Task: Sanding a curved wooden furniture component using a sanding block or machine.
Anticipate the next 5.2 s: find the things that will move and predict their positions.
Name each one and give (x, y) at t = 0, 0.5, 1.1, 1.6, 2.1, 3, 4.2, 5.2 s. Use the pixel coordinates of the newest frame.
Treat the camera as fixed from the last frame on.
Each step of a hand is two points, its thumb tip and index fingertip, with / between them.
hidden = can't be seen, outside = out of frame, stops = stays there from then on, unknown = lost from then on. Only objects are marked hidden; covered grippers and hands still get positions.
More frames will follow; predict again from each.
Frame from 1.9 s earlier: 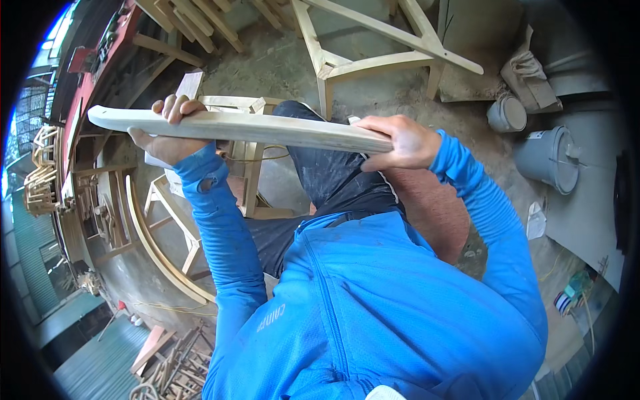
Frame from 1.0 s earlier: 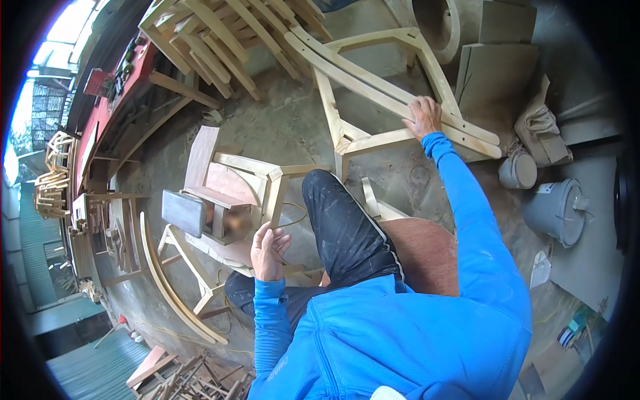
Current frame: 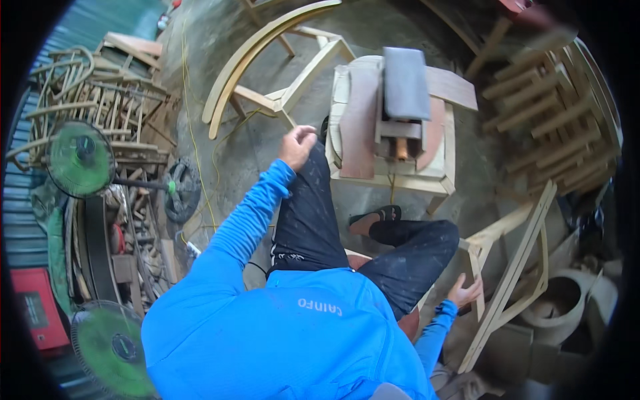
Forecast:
curved wooden slat: hidden (253, 57) (281, 68) (320, 135) (342, 154) (406, 230) (414, 201) (411, 189)
left hand: (314, 136)/(314, 131) (230, 130)/(214, 129) (286, 128)/(291, 133) (325, 218)/(351, 253) (313, 153)/(338, 158) (411, 107)/(403, 77) (410, 79)/(405, 53) (403, 78)/(396, 52)
right hand: (464, 275)/(479, 274) (472, 289)/(484, 282) (423, 222)/(428, 211) (354, 153)/(330, 155) (389, 247)/(388, 205) (411, 321)/(429, 306) (421, 305)/(440, 280) (430, 320)/(443, 297)

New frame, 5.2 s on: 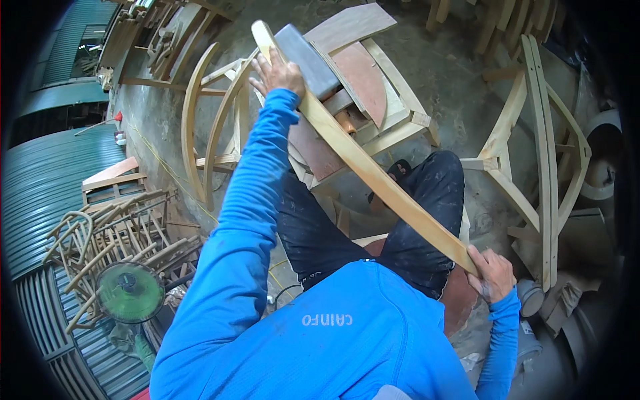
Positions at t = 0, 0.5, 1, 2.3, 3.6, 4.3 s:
curved wooden slat: (362, 165) (324, 108) (348, 143) (283, 44) (347, 104) (289, 34)
left hand: (291, 64)/(268, 48) (259, 15)/(244, 5) (318, 88)/(289, 67) outside (351, 88)/(325, 65) (270, 11)/(253, 8)
right hand: (470, 272)/(467, 247) (418, 212)/(412, 175) (430, 242)/(428, 209) (326, 104)/(305, 84) (431, 233)/(418, 215) (317, 88)/(296, 76)

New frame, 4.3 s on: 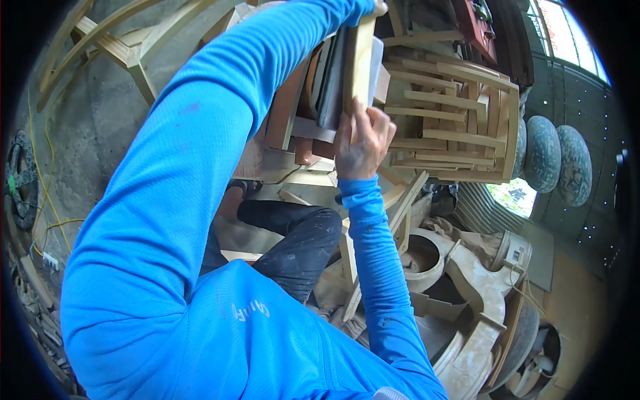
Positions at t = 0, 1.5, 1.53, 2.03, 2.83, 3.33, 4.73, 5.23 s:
curved wooden slat: (362, 40) (319, 178) (315, 182) (323, 155) (315, 113) (287, 246) (305, 143) (304, 200)
left hand: outside (338, 138)/(336, 90) (333, 133)/(331, 84) (348, 46)/(354, 13) (340, 15)/outside (316, 105)/(326, 63) outside (314, 120)/(320, 77)
right hand: (334, 115)/(341, 90) (316, 277)/(335, 258) (314, 287)/(332, 270) (321, 283)/(343, 265) (317, 240)/(341, 216) (312, 324)/(316, 321) (313, 283)/(331, 264) (310, 304)/(325, 288)

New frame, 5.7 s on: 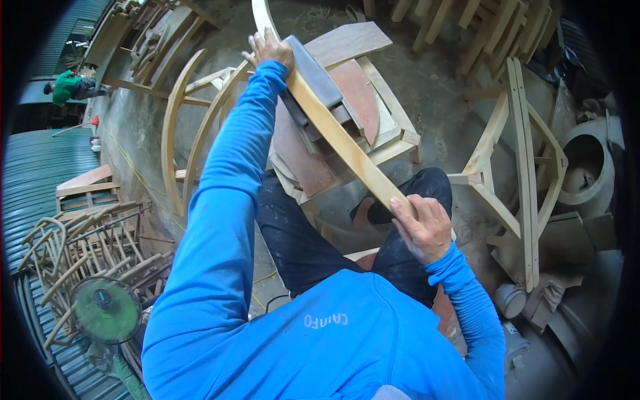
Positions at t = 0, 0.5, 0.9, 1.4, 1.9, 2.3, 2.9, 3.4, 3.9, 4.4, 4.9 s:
curved wooden slat: (325, 125) (300, 77) (280, 50) (265, 26) (285, 55) (342, 132) (371, 193) (391, 194) (360, 122) (305, 49) (360, 118)
left hand: (283, 42)/(264, 27) (269, 17)/(269, 16) (256, 6)/(250, 6) (260, 6)/(244, 1) (277, 30)/(259, 17) (367, 138)/(334, 110) (357, 150)/(308, 119) (364, 126)/(306, 91) (308, 55)/(282, 40) (272, 13)/(254, 8) (321, 58)/(289, 43)
right hand: (402, 222)/(394, 201) (354, 153)/(340, 129) (324, 112)/(310, 92) (284, 62)/(276, 48) (329, 107)/(315, 89) (418, 245)/(418, 227) (437, 301)/(445, 284) (441, 306)/(451, 294) (430, 258)/(442, 240) (365, 144)/(375, 124) (428, 260)/(441, 240)

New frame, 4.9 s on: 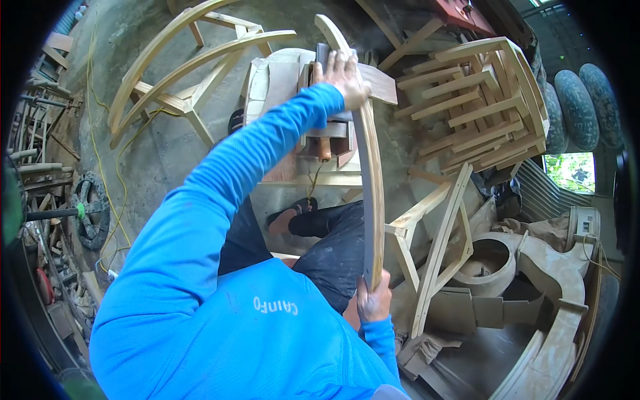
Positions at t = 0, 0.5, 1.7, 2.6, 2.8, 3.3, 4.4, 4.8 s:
curved wooden slat: (368, 145) (373, 175) (336, 116) (341, 65) (351, 43) (350, 50) (343, 86) (340, 42)
left hand: (367, 85)/(350, 55) (374, 104)/(352, 69) (343, 71)/(331, 38) (341, 22)/(330, 6) (339, 15)/outside outside (350, 45)/(337, 21) (334, 15)/(322, 7)
right hand: (360, 278)/(376, 265) (362, 313)/(378, 303) (327, 216)/(346, 197) (337, 143)/(354, 126) (338, 117)/(357, 102) (325, 121)/(346, 107) (332, 181)/(350, 167) (346, 90)/(357, 80)

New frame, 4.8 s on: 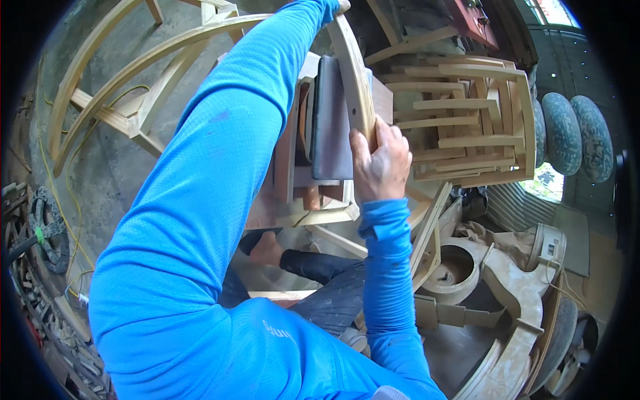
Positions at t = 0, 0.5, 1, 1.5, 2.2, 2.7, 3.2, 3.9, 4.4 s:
curved wooden slat: (346, 45) (373, 35) (368, 194) (386, 302) (398, 270) (374, 160) (357, 96) (346, 24) (359, 99)
left hand: (338, 1)/outside (377, 22)/(368, 7) (364, 57)/(347, 23) (411, 166)/(391, 103) (394, 107)/(368, 62) (346, 36)/(329, 18) (330, 14)/(332, 11) (353, 5)/outside (366, 72)/(358, 31)
right hand: (356, 134)/(371, 119) (375, 114)/(392, 106) (345, 325)/(364, 312) (344, 386)/(361, 379) (366, 384)/(385, 374) (370, 317)/(391, 299) (355, 227)/(377, 208) (342, 80)/(360, 73) (333, 197)/(356, 182)

